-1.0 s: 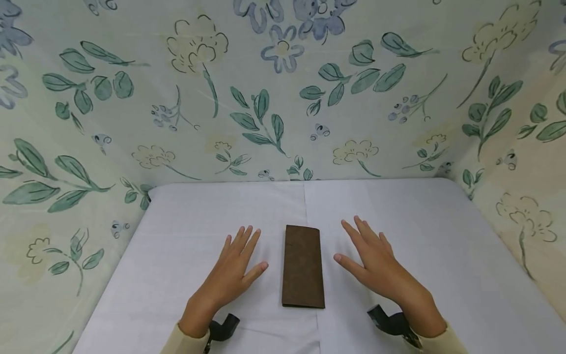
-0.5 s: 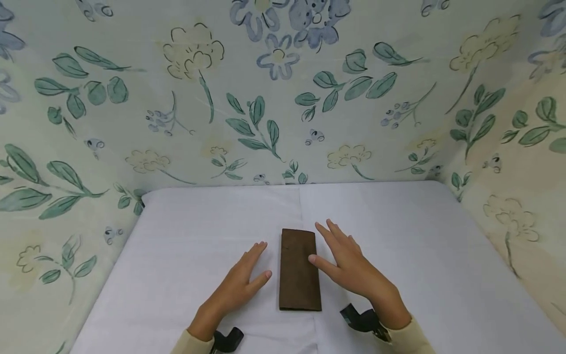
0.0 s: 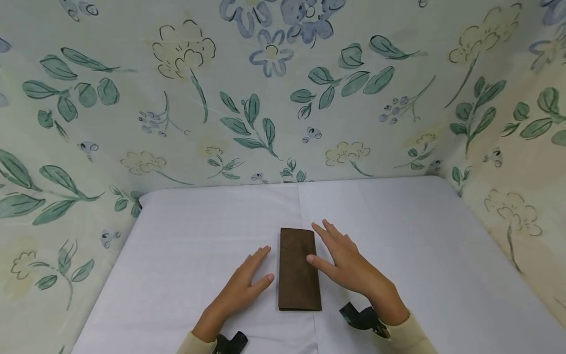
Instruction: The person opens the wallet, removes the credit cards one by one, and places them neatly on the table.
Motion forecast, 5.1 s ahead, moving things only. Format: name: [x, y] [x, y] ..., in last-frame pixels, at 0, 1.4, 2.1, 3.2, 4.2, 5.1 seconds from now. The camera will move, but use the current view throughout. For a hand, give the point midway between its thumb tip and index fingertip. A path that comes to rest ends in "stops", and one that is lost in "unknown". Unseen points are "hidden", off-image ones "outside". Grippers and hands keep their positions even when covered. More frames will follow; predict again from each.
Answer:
left hand: [276, 263] [279, 275] [281, 282] stops

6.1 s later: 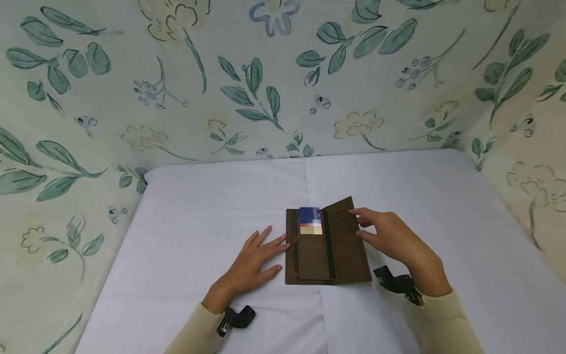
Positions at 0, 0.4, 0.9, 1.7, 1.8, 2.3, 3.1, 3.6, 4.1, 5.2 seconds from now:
right hand: [359, 224] [364, 222] [365, 225] [365, 228] [365, 228] [366, 228] [367, 237] [343, 213] [327, 209] [324, 215]

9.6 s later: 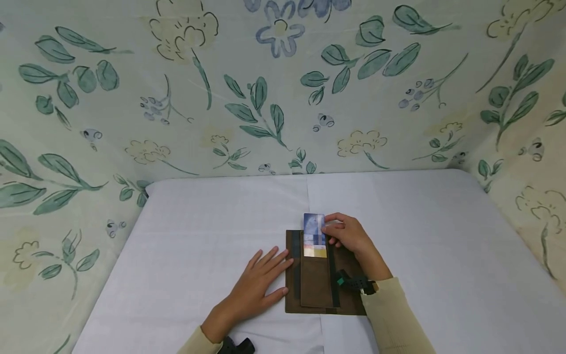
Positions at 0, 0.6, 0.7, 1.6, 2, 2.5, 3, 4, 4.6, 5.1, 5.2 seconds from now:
blue credit card: [314, 229] [314, 226] [314, 226] [313, 223] [314, 221] [315, 219] [326, 212] [364, 210] [365, 214] stops
right hand: [328, 226] [327, 223] [327, 222] [327, 228] [328, 226] [330, 224] [340, 215] [380, 213] [382, 215] stops

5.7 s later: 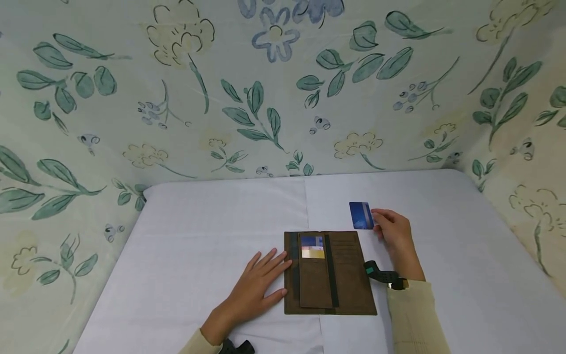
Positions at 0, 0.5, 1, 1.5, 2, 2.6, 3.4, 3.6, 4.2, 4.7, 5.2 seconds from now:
right hand: [380, 211] [365, 210] [339, 216] [326, 227] [326, 232] [323, 237] stops

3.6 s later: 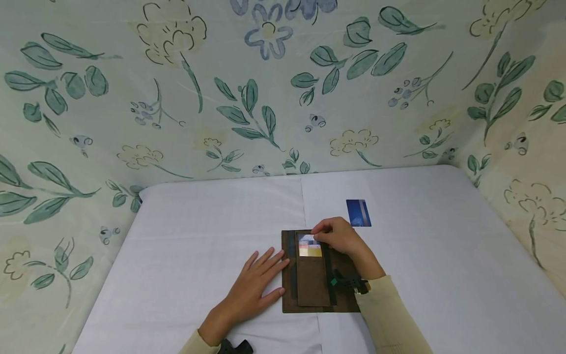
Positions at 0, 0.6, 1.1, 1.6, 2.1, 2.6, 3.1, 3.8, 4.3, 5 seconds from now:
blue credit card: [310, 244] [309, 243] [311, 241] [310, 240] [310, 239] [309, 239] [309, 239] [309, 235] [308, 234] [309, 230]

